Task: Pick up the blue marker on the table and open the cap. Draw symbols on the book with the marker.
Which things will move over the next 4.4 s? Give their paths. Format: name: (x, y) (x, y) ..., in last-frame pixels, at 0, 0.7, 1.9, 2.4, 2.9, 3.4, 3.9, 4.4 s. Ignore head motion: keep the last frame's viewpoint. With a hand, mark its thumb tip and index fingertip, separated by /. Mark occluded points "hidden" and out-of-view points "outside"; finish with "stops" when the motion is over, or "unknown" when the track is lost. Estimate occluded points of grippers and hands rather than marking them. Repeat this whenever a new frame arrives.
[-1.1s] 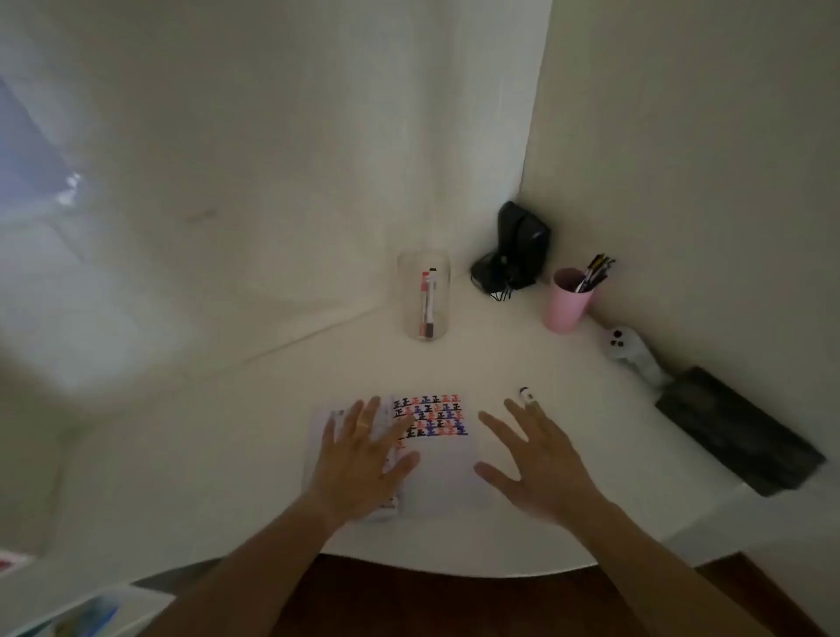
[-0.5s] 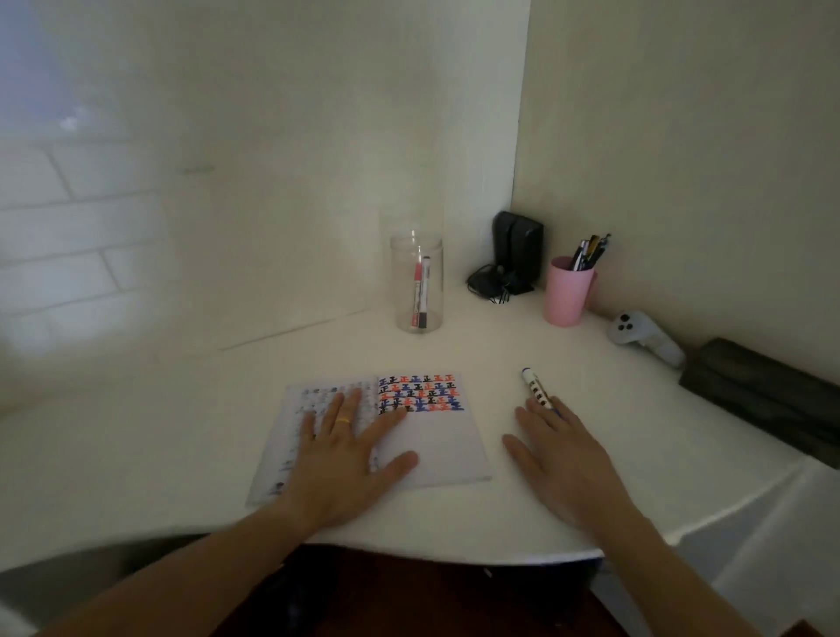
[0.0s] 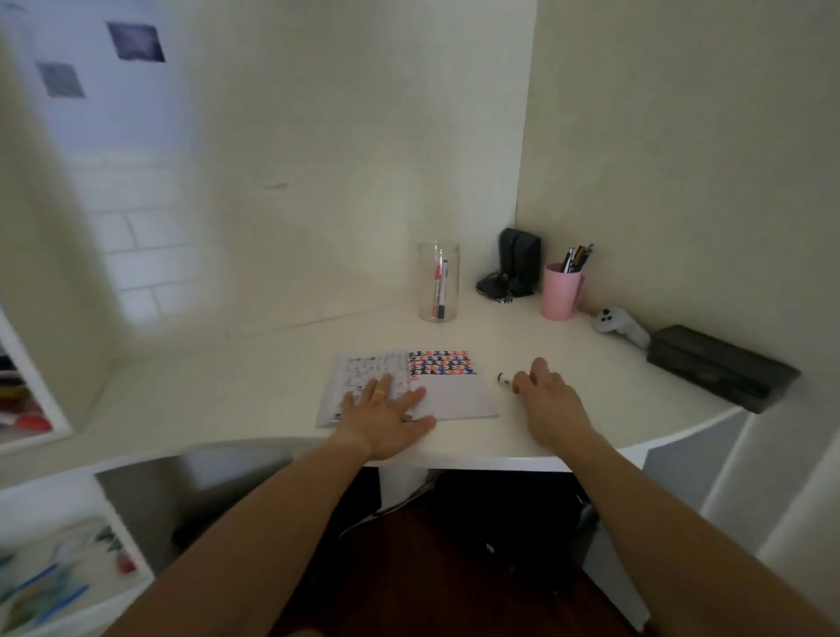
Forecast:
white marker with blue end: (509, 382) (456, 334) (466, 330) (471, 327) (473, 340) (489, 361) stops
blue marker cap: hidden (446, 343) (418, 329) (423, 327) (397, 343) (402, 355) stops
left hand: (432, 418)/(418, 389) (399, 346)/(403, 343) (415, 319)/(407, 341) (421, 321)/(414, 344) (403, 343)/(406, 343) (407, 359)/(415, 354) stops
right hand: (537, 399)/(525, 385) (432, 314)/(429, 326) (432, 316)/(425, 322) (433, 311)/(428, 322) (427, 329)/(427, 339) (432, 356)/(434, 358) stops

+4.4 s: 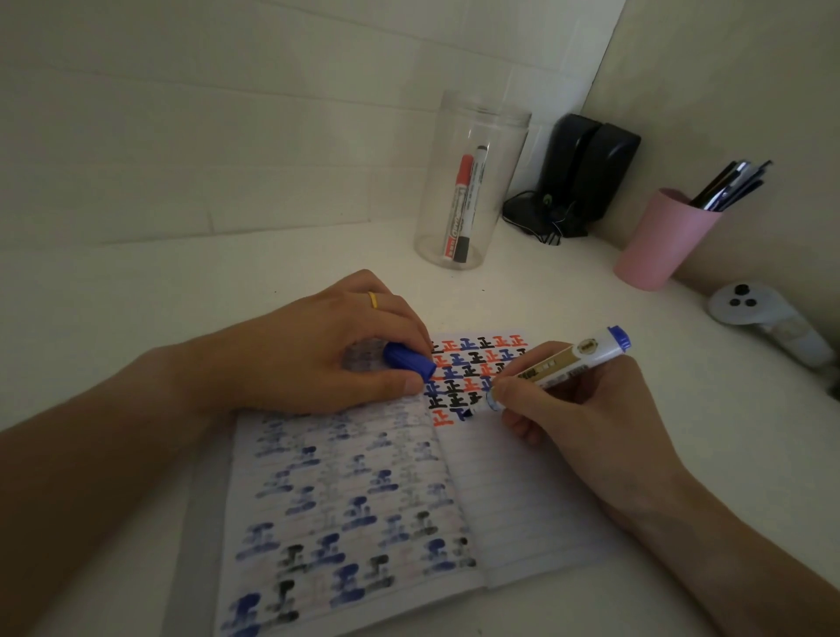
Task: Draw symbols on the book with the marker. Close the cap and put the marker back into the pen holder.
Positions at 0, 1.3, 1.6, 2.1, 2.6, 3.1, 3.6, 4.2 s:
white marker with blue end: (554, 369) (595, 249) (549, 277) (538, 287) (506, 308) (504, 312) (477, 352) (520, 48)
blue marker cap: (409, 360) (413, 357) (415, 305) (408, 281) (423, 292) (421, 281) (476, 289) (558, 6)
left hand: (424, 379)/(435, 360) (417, 374)/(438, 358) (415, 317)/(431, 310) (397, 300)/(403, 276) (414, 300)/(429, 279) (414, 287)/(430, 270) (398, 326)/(399, 305) (377, 286)/(373, 300)
right hand: (502, 386)/(497, 384) (545, 250)/(540, 259) (532, 271)/(520, 258) (524, 287)/(505, 278) (494, 315)/(481, 295) (486, 324)/(484, 301) (472, 332)/(468, 265) (541, 36)/outside

